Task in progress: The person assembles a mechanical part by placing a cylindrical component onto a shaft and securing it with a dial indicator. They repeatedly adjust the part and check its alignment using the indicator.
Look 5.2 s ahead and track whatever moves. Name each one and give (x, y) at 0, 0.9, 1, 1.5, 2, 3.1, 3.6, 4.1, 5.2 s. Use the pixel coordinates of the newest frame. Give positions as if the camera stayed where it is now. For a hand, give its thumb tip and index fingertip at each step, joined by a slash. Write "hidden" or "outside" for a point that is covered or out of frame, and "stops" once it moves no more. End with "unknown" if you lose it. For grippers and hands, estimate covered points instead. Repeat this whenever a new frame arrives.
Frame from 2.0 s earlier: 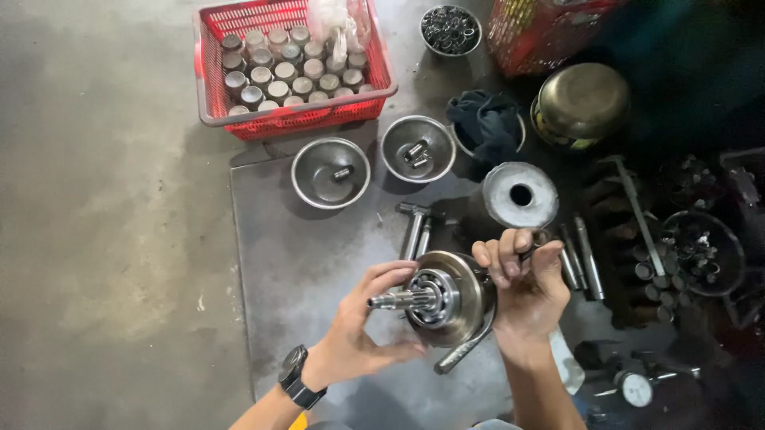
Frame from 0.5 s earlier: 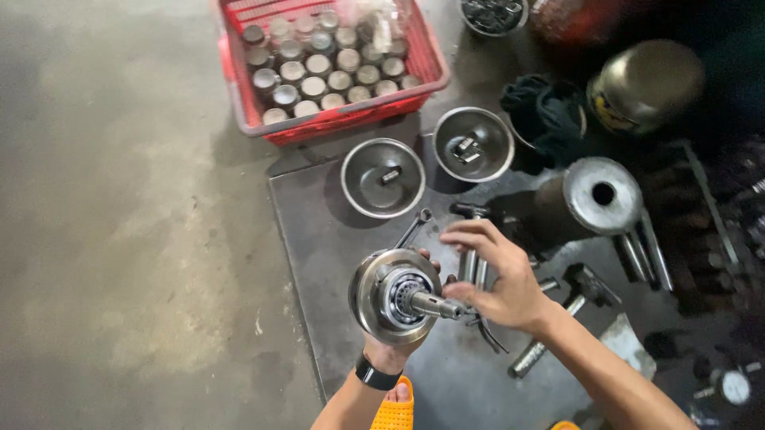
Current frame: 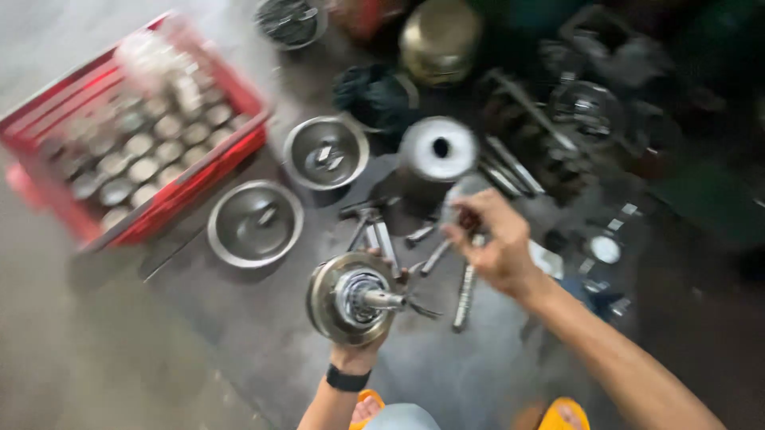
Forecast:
steel crankshaft with connecting rod: (354, 299) (395, 254) (391, 250) (518, 186) (591, 177) (582, 181) (575, 215) (562, 258) (696, 221)
small brown oil bottle: hidden (670, 159) (670, 159) (659, 193) (755, 172) (674, 214) (651, 181) stops
steel-handled hammer: (467, 281) (467, 281) (467, 281) (467, 281) (467, 281) (467, 281) (467, 281) (467, 281) (447, 227)
left hand: (334, 278)/(364, 250) (415, 304)/(438, 298) (414, 286)/(436, 280) (526, 158)/(548, 160) (600, 154)/(626, 148) (598, 152)/(627, 148) (608, 170)/(647, 175) (576, 215)/(601, 207) (462, 246)/(465, 219)
right hand: (436, 235)/(444, 208) (683, 230)/(684, 225) (657, 209)/(661, 196) (637, 202)/(653, 204) (763, 200)/outside (691, 218)/(703, 204) (764, 191)/outside (641, 185)/(615, 190) outside

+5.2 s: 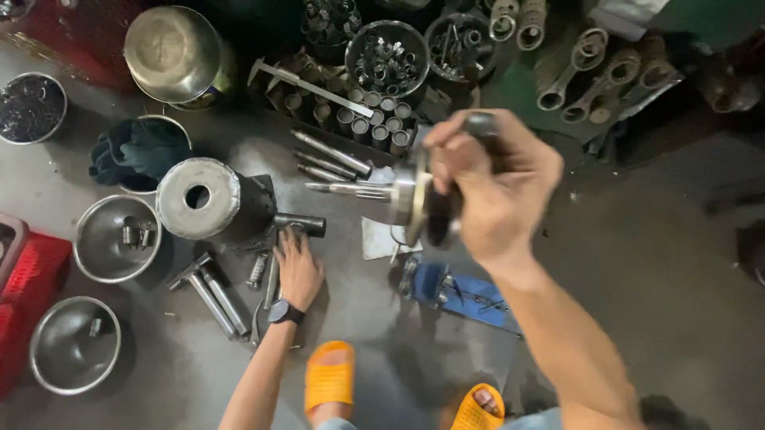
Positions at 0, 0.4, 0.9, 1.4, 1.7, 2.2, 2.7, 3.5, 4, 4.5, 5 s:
steel crankshaft with connecting rod: (424, 197) (334, 201) (208, 199) (177, 204) (201, 182) stops
blue roller truing stand: (464, 295) (464, 295) (464, 295) (464, 295) (464, 295) (475, 278) (474, 278) (471, 277) (480, 279) stops
left hand: (312, 262)/(301, 233) (341, 284)/(333, 261) (263, 349)/(261, 334) (290, 299)/(291, 289) (359, 305)/(361, 294) (396, 295)/(397, 272) (414, 288)/(405, 241) (423, 280)/(422, 232) (427, 281)/(426, 231) (184, 228)/(167, 222) (163, 175)/(164, 156)
right hand: (458, 132)/(446, 136) (294, 146)/(299, 154) (146, 145)/(155, 153) (111, 196)/(118, 189) (317, 273)/(314, 262) (471, 287)/(482, 273) (507, 282)/(520, 291) (444, 284)/(451, 258) (449, 291)/(453, 261) (484, 234)/(494, 214) (364, 230)/(356, 209)

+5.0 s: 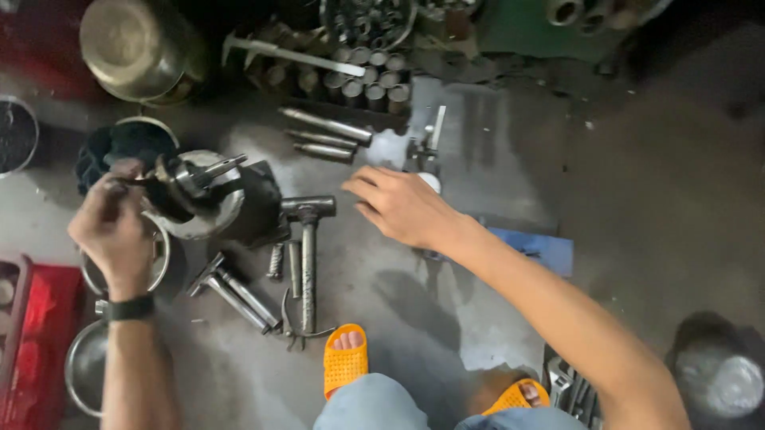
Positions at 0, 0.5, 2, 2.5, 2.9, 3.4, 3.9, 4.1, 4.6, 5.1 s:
steel crankshaft with connecting rod: (179, 188) (378, 212) (470, 234) stops
blue roller truing stand: (520, 251) (520, 251) (520, 251) (520, 251) (520, 251) (520, 251) (520, 251) (520, 251) (520, 251) (519, 234)
left hand: (132, 187)/(127, 166) (343, 200)/(352, 180) (441, 308)/(445, 289) (444, 246)/(437, 226) (447, 249)/(438, 225) stops
right hand: (359, 211)/(347, 189) (464, 235)/(462, 183) (529, 227)/(519, 249) (513, 255)/(514, 229) (515, 242)/(513, 242) (516, 239)/(510, 246) (523, 233)/(516, 248) (516, 241)/(513, 241) (516, 236)/(511, 244) (506, 262)/(515, 228)

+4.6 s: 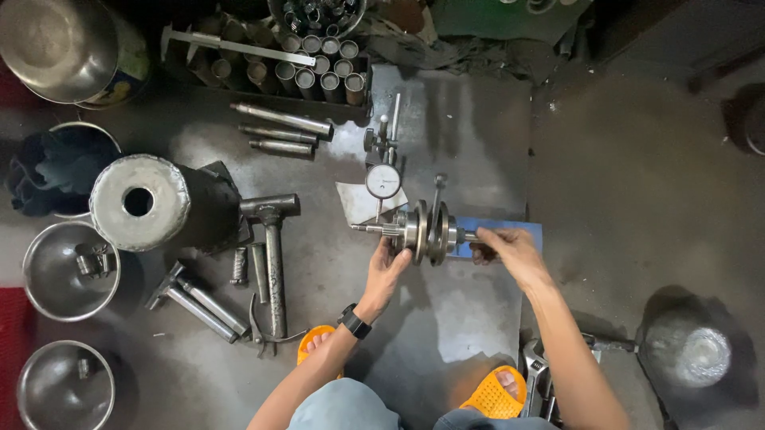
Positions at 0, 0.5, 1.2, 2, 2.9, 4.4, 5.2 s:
steel crankshaft with connecting rod: (429, 232) (434, 232) (435, 234) (435, 232) (431, 236) (431, 241) (431, 248)
dial indicator on magnetic base: (382, 177) (382, 177) (382, 177) (382, 177) (387, 195) (386, 182) (385, 193)
left hand: (409, 252)/(403, 228) (409, 252)/(406, 230) (407, 252)/(403, 229) (405, 253)/(402, 233) (369, 180)/(367, 186) (375, 154)/(393, 165) (376, 186)/(374, 189)
right hand: (479, 234)/(475, 241) (473, 259)/(480, 224) (458, 240)/(464, 240) (487, 246)/(497, 241) (481, 225)/(483, 215) (506, 230)/(505, 222) (478, 250)/(477, 255)

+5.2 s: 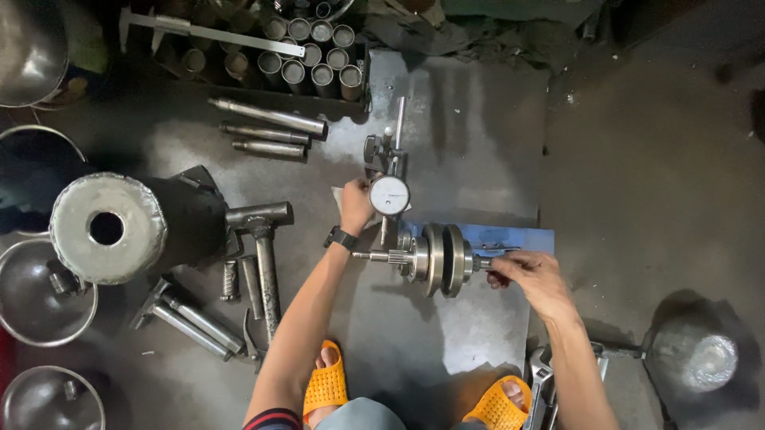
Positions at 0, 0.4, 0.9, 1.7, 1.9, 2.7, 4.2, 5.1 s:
steel crankshaft with connecting rod: (441, 259) (445, 262) stops
dial indicator on magnetic base: (388, 191) (391, 194) (397, 202) stops
left hand: (377, 182)/(375, 184) (378, 179)/(375, 135) (391, 182)/(377, 139) (389, 183)/(375, 140) (388, 182)/(377, 140) (386, 183)/(376, 140) (384, 182)/(377, 141) (384, 185)/(370, 139)
right hand: (494, 264)/(492, 267) (492, 281)/(496, 255) (516, 253)/(500, 260) (515, 254)/(507, 271) (513, 256)/(506, 276) (504, 281)/(504, 240) (510, 266)/(502, 276) (513, 260)/(502, 265)

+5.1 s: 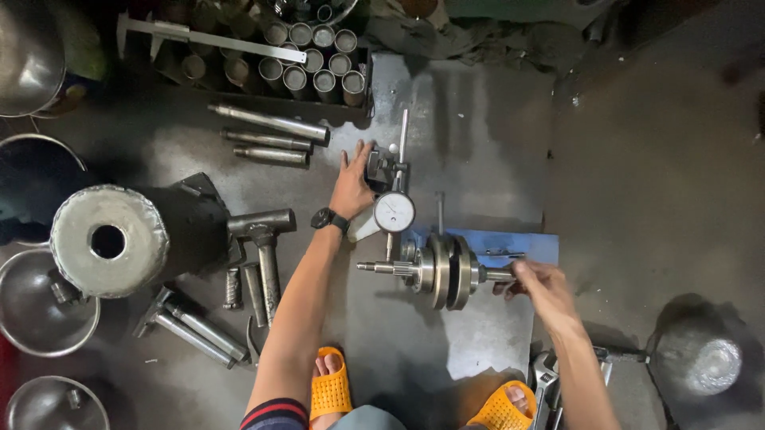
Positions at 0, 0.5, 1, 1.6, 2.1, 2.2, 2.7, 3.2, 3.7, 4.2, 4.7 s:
steel crankshaft with connecting rod: (448, 271) (442, 262) stops
left hand: (383, 187)/(369, 140) (404, 284)/(396, 252) (421, 282)/(400, 236) (417, 282)/(400, 242) (418, 283)/(398, 240) (418, 283)/(398, 239) (391, 282)/(390, 252) (394, 283)/(393, 255) stops
right hand: (513, 265)/(502, 269) (496, 278)/(497, 262) (499, 259)/(491, 267) (498, 268)/(495, 255) (492, 279)/(493, 261) (490, 284)/(493, 260) (497, 264)/(493, 265) (498, 270)/(494, 250) (492, 280)/(493, 255) (495, 273)/(494, 260) (505, 259)/(495, 249)

